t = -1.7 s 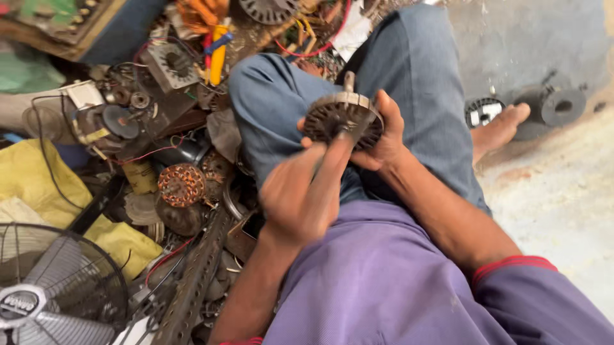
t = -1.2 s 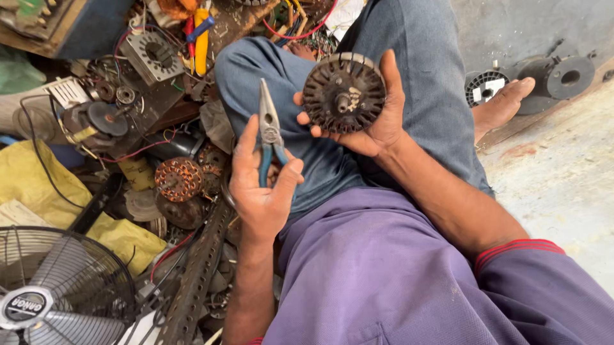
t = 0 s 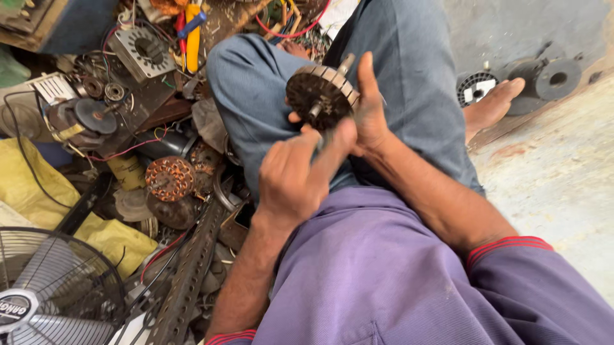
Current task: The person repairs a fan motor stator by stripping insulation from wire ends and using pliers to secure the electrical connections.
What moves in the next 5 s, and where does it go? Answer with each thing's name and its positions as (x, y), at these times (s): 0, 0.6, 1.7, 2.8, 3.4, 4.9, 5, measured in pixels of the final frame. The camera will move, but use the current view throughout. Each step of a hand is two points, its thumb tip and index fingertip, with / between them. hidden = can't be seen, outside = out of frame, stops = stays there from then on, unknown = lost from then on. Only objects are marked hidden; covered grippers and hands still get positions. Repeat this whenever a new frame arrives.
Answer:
dark slotted stator with shaft: (321, 98) (319, 100) (314, 120) (305, 134) (298, 135) (304, 121) (310, 116)
blue-handled needle-nose pliers: (332, 144) (333, 141) (257, 183) (230, 116) (221, 130) (277, 173) (287, 120)
left hand: (323, 147)/(344, 121) (319, 156)/(323, 134) (277, 174)/(252, 155) (244, 153)/(214, 99) (236, 168)/(211, 120) (280, 174)/(259, 159) (283, 165)/(267, 141)
right hand: (375, 54)/(300, 78) (370, 59)/(295, 85) (350, 93)/(287, 104) (326, 120)/(281, 120) (320, 121)/(280, 124) (332, 84)/(281, 105) (334, 77)/(284, 99)

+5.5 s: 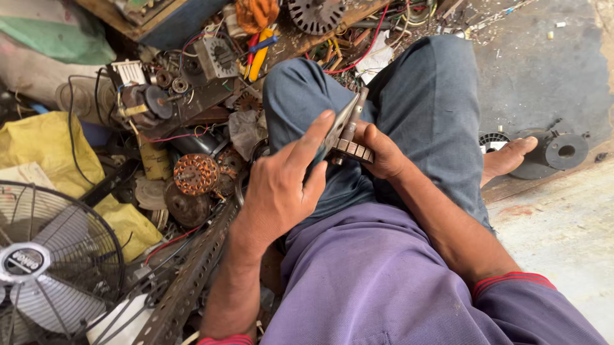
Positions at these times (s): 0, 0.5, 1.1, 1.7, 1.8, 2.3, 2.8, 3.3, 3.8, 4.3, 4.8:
dark slotted stator with shaft: (349, 149) (344, 153) (349, 142) (381, 118) (382, 118) (400, 120) (397, 111) (398, 116) (393, 115) (379, 123) (381, 123)
blue-handled needle-nose pliers: (333, 134) (325, 125) (296, 142) (293, 119) (298, 114) (330, 109) (363, 158) (368, 172) (355, 169) (348, 153) (348, 154)
left hand: (323, 164)/(322, 110) (315, 164)/(321, 112) (299, 174)/(290, 132) (312, 143)/(302, 111) (322, 142)/(307, 108) (346, 140)/(331, 107) (359, 175)/(357, 144) (356, 191)/(363, 158) (347, 187)/(352, 155) (323, 178)/(340, 148) (327, 177)/(339, 149)
right hand: (376, 129)/(328, 138) (377, 133)/(328, 137) (402, 109)/(326, 127) (433, 91)/(351, 97) (433, 93)/(351, 98) (451, 95)/(364, 102) (456, 96)/(370, 96) (459, 99)/(373, 101) (454, 107)/(371, 96) (420, 121)/(362, 99) (425, 109)/(357, 104)

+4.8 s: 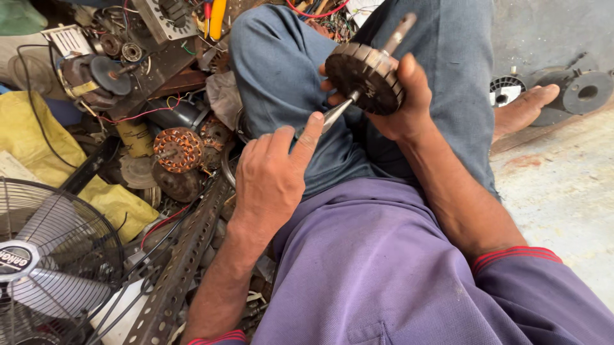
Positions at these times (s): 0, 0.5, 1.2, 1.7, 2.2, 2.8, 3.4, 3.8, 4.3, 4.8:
dark slotted stator with shaft: (366, 79) (382, 77) (347, 108) (355, 99) (358, 105) (358, 104) (357, 108) stops
blue-handled needle-nose pliers: (327, 121) (262, 106) (271, 74) (277, 52) (295, 71) stops
left hand: (306, 150)/(316, 116) (283, 139)/(265, 99) (352, 99)/(361, 67) (323, 96)/(305, 68) (318, 90)/(310, 77) (305, 87)/(315, 82) (308, 92)/(315, 86) (306, 93)/(315, 86) (307, 98)/(314, 86) (307, 100)/(315, 88)
right hand: (418, 57)/(336, 56) (447, 36)/(343, 64) (380, 82)/(353, 86) (410, 60)/(325, 79) (419, 69)/(321, 82) (414, 66)/(323, 87) stops

